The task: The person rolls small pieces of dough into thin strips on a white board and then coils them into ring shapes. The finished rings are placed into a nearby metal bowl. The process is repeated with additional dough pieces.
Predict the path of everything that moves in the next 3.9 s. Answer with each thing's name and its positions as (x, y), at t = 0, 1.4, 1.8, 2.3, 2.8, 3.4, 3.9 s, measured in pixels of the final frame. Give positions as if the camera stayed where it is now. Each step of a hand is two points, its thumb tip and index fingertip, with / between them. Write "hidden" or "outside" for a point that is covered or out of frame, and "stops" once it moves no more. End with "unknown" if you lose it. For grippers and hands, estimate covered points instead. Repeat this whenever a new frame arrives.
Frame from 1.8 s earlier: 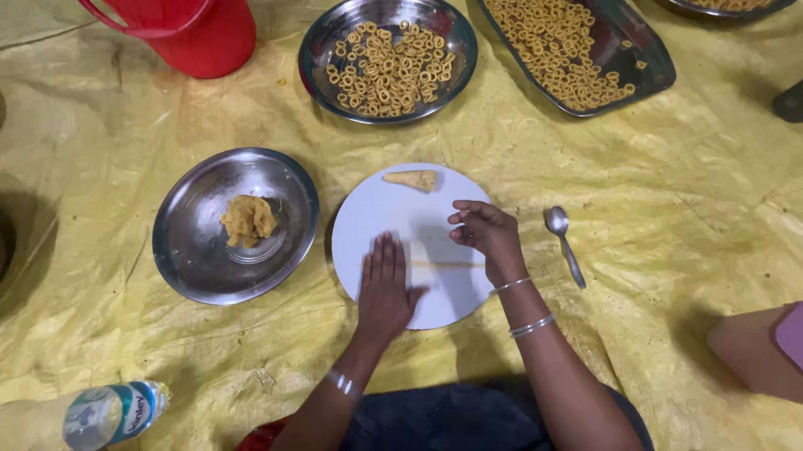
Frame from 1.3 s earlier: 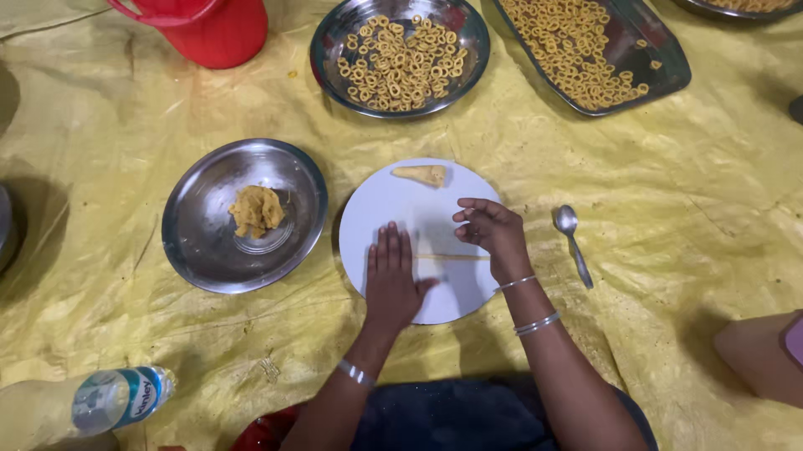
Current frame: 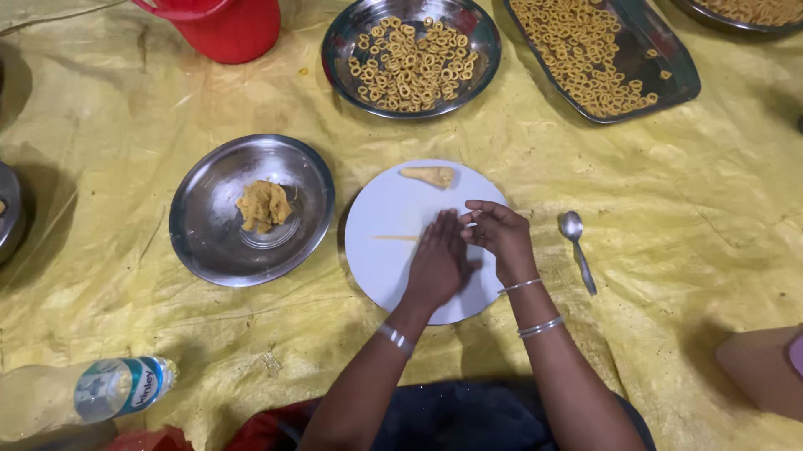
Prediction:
thin dough strip: (427, 238) (434, 250) (427, 250) (415, 248) stops
left hand: (480, 261)/(461, 219) (376, 255)/(378, 242) (357, 253)/(364, 250) (386, 227)/(384, 212) (487, 286)/(466, 237) (493, 288)/(470, 238) (493, 264)/(471, 217)
right hand: (478, 215)/(470, 206) (522, 201)/(516, 191) (512, 206)/(506, 193) (507, 204)/(500, 195) (504, 206)/(497, 196) (496, 208)/(490, 199) (493, 209)/(486, 200)

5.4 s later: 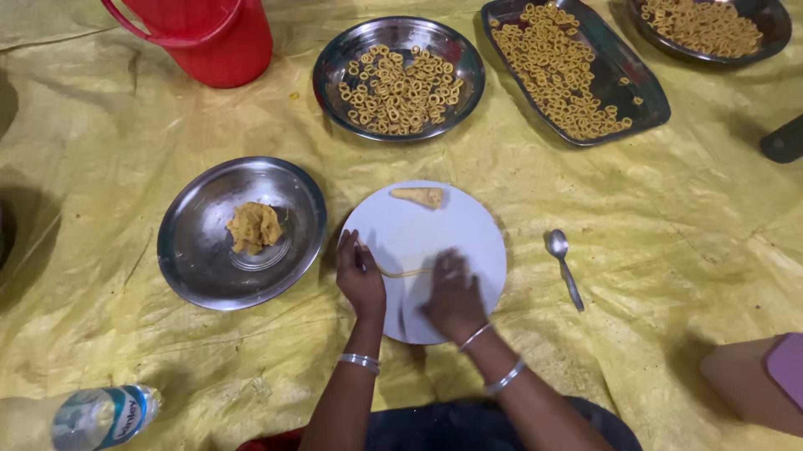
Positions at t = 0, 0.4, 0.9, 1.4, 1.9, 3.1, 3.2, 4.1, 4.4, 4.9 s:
thin dough strip: (412, 272) (403, 263) (403, 281) (401, 277) (406, 275) (416, 269) (416, 268) (436, 275) (436, 283) (434, 275)
left hand: (365, 248)/(356, 230) (364, 248)/(353, 232) (360, 249)/(353, 235) (364, 252)/(354, 234) (368, 264)/(362, 235) (399, 269)/(405, 267) (401, 268)/(406, 266) (388, 255)/(390, 254) (383, 201)/(385, 197) (377, 247)/(372, 233)
right hand: (422, 309)/(446, 255) (399, 311)/(431, 256) (399, 323)/(433, 273) (401, 329)/(432, 277) (407, 323)/(436, 271) (423, 273)/(420, 269) (422, 275)/(419, 269) (422, 277)/(421, 273) (437, 267)/(433, 246) (397, 310)/(425, 257)

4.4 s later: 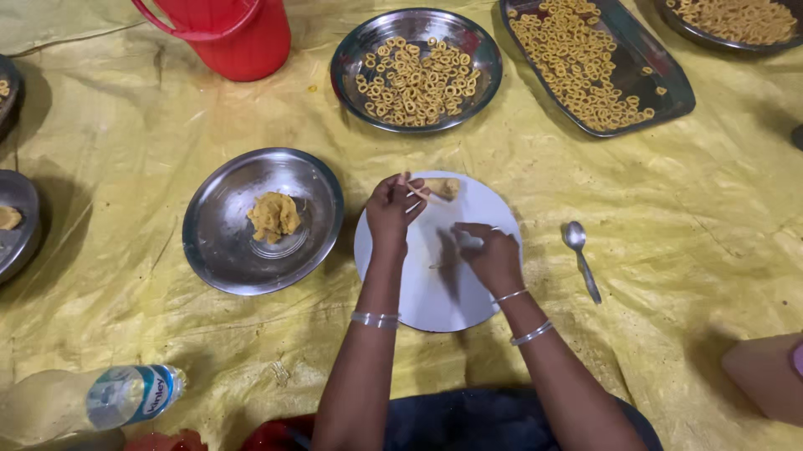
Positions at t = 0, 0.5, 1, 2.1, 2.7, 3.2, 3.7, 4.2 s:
thin dough strip: (457, 266) (455, 258) (458, 261) (457, 254) (461, 250) (464, 252) (454, 249) (454, 241)
left hand: (404, 184)/(406, 181) (398, 230)/(393, 217) (393, 233)/(392, 219) (392, 235)/(396, 221) (391, 235)/(396, 219) (391, 235)/(397, 220) (237, 117)/(198, 96) (394, 277)/(382, 226)
right hand: (458, 250)/(454, 229) (418, 293)/(446, 240) (408, 310)/(436, 255) (432, 284)/(460, 232) (451, 292)/(485, 247) (449, 288)/(483, 249) (420, 292)/(441, 244) (414, 296)/(437, 240)

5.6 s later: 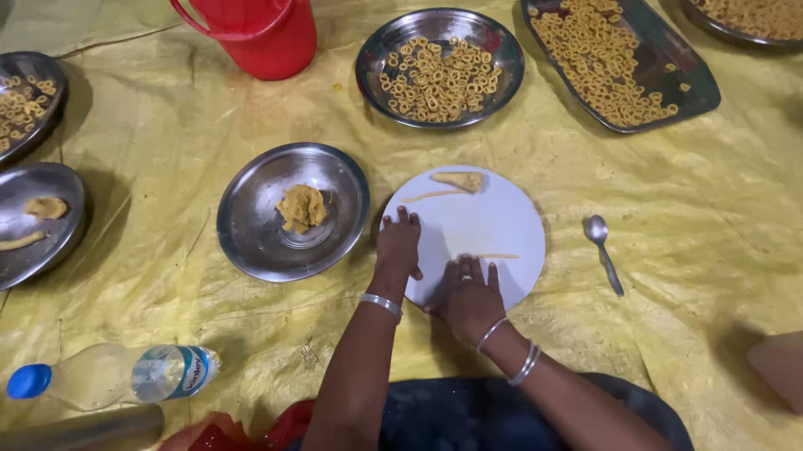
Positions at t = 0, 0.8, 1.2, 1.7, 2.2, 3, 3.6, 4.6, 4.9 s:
thin dough strip: (486, 256) (481, 246) (477, 238) (475, 248) (482, 252) (476, 240) (478, 248) (474, 252) (475, 240)
left hand: (412, 280)/(410, 213) (416, 282)/(415, 221) (414, 278)/(412, 220) (410, 276)/(413, 226) (410, 269)/(414, 224) (413, 258)/(416, 232) (411, 272)/(414, 228) (411, 276)/(412, 216) (411, 278)/(413, 229)
right hand: (429, 306)/(456, 256) (435, 300)/(448, 248) (429, 296)/(446, 245) (429, 294)/(445, 246) (434, 313)/(452, 258) (435, 283)/(451, 237) (430, 300)/(450, 247) (458, 292)/(491, 244) (460, 275)/(492, 227)

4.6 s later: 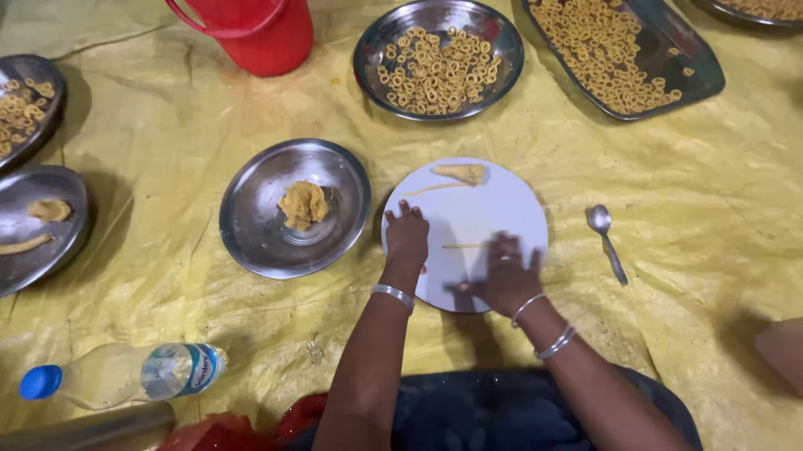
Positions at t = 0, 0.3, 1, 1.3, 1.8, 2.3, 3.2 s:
right hand: (462, 287)/(494, 239) (464, 269)/(496, 221) (458, 276)/(493, 232) (453, 274)/(487, 227) (458, 276)/(494, 232) (454, 282)/(489, 237) (441, 299)/(465, 250)

